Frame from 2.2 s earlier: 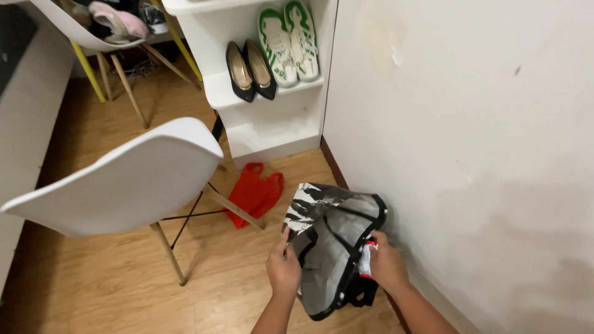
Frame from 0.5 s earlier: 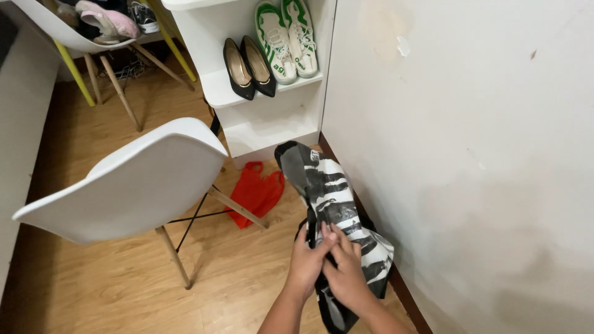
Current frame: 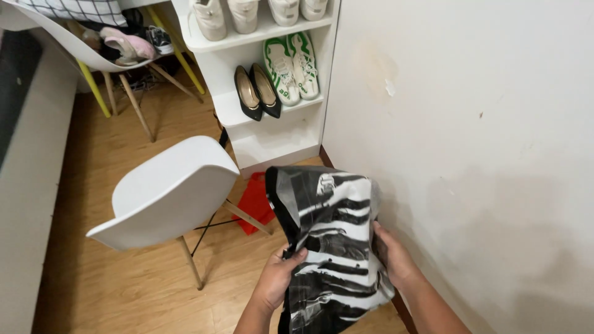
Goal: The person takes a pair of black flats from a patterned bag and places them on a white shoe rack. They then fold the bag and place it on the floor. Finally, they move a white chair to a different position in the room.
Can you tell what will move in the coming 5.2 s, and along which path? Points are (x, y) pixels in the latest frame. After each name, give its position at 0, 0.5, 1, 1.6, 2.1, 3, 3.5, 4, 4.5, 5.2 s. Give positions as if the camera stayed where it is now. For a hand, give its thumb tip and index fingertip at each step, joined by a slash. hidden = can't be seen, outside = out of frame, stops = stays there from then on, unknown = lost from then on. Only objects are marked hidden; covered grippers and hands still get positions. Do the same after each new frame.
black and white patterned bag: (329, 246) (339, 228) (335, 217) (317, 208) (318, 215) (324, 237) (338, 219) (346, 231) (363, 216) (350, 223)
left hand: (305, 249)/(310, 246) (298, 229)/(304, 231) (283, 213)/(289, 214) (265, 202)/(272, 199) (264, 210)/(269, 206) (262, 235)/(265, 239) (299, 225)/(293, 229) (303, 237)/(322, 224) (303, 230)/(304, 201) (319, 220)/(320, 210)
right hand: (378, 223)/(376, 224) (394, 215)/(389, 220) (396, 209)/(393, 209) (381, 218)/(370, 219) (387, 202)/(377, 208) (403, 195)/(390, 192) (366, 190)/(362, 191) (389, 217)/(354, 213) (391, 198)/(394, 174) (391, 211)/(369, 209)

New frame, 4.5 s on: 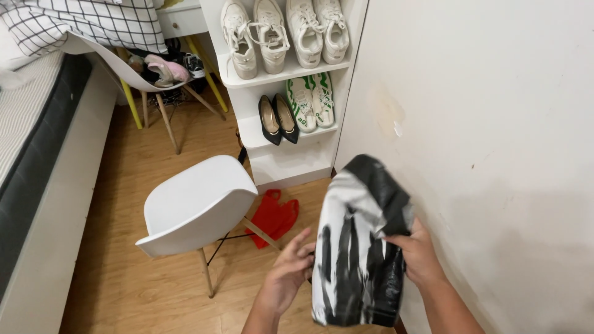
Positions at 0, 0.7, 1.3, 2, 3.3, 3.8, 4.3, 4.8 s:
black and white patterned bag: (362, 246) (350, 252) (347, 250) (340, 227) (366, 261) (371, 269) (366, 270) (359, 270)
black fabric bag: (363, 307) (363, 307) (363, 307) (363, 307) (363, 307) (363, 307) (363, 307) (328, 276)
left hand: (308, 257)/(311, 231) (323, 249)/(325, 239) (306, 247)/(310, 222) (307, 265)/(329, 247) (347, 246)/(337, 226) (350, 279)/(343, 262) (345, 284)/(335, 259) (325, 267)/(321, 268)
right hand: (387, 233)/(392, 211) (386, 244)/(369, 239) (384, 248)/(373, 221) (374, 221)/(395, 206) (380, 264)/(377, 252) (377, 278)/(375, 267) (370, 278)/(370, 268) (368, 272)/(370, 264)

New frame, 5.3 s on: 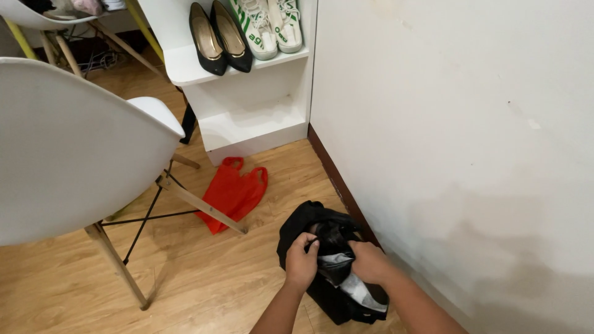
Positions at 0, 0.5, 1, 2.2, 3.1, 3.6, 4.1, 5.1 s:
black and white patterned bag: (343, 266) (345, 284) (340, 272) (335, 264) stops
black fabric bag: (320, 258) (320, 251) (331, 251) (310, 257) stops
left hand: (317, 241)/(316, 240) (339, 248)/(337, 237) (325, 253)/(332, 230) (336, 242)/(319, 209) (360, 89)/(262, 10) unknown
right hand: (358, 262)/(349, 249) (347, 270)/(342, 248) (348, 259)/(349, 239) (359, 264)/(359, 232) (432, 216)/outside unknown

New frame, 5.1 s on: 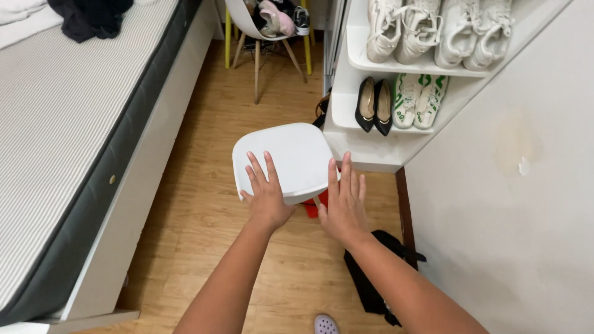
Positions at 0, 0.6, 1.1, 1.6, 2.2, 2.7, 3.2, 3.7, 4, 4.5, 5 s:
white chair with wooden legs: (286, 163) (286, 163) (286, 163) (286, 163) (291, 182) (298, 198) (301, 206) (263, 244) (223, 286) (186, 322) (186, 322)
left hand: (295, 209)/(264, 152) (291, 201)/(262, 160) (289, 202)/(266, 173) (297, 208)/(258, 189) (283, 225)/(251, 214) (278, 245)/(252, 237) (271, 256)/(266, 252) (235, 303)/(234, 299) outside outside outside
right hand: (320, 205)/(336, 157) (319, 205)/(318, 153) (316, 208)/(309, 177) (310, 216)/(311, 194) (315, 219)/(337, 189) (341, 234)/(348, 223) (346, 241)/(349, 237) (314, 262)/(315, 249) (275, 293)/(270, 280) outside/(222, 298) outside

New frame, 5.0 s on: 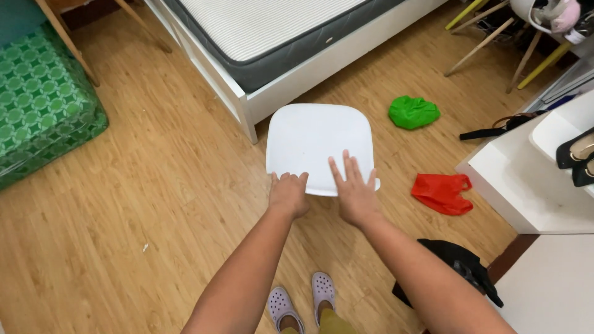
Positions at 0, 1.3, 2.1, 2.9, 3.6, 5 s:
white chair with wooden legs: (320, 151) (209, 213) (79, 101) (53, 3) outside outside
left hand: (300, 202)/(304, 178) (160, 232)/(159, 232) outside/(0, 93) outside outside outside
right hand: (349, 200)/(331, 159) (234, 207)/(229, 208) (73, 80)/(74, 77) outside outside outside

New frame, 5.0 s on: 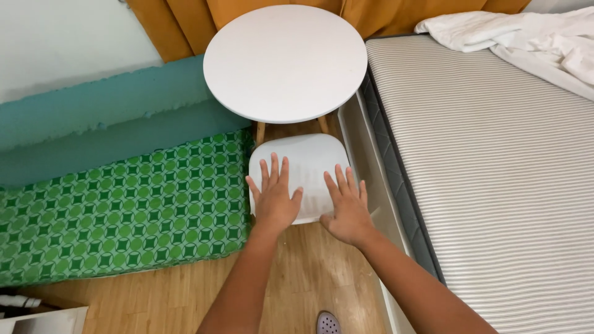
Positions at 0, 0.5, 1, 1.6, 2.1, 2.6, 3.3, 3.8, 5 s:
left hand: (301, 190)/(283, 158) (316, 184)/(295, 155) (343, 193)/(320, 156) (338, 241)/(322, 191) outside/(351, 299) outside outside outside outside
right hand: (325, 220)/(327, 174) (343, 194)/(359, 155) (368, 215)/(382, 171) (373, 266)/(405, 216) outside outside unknown

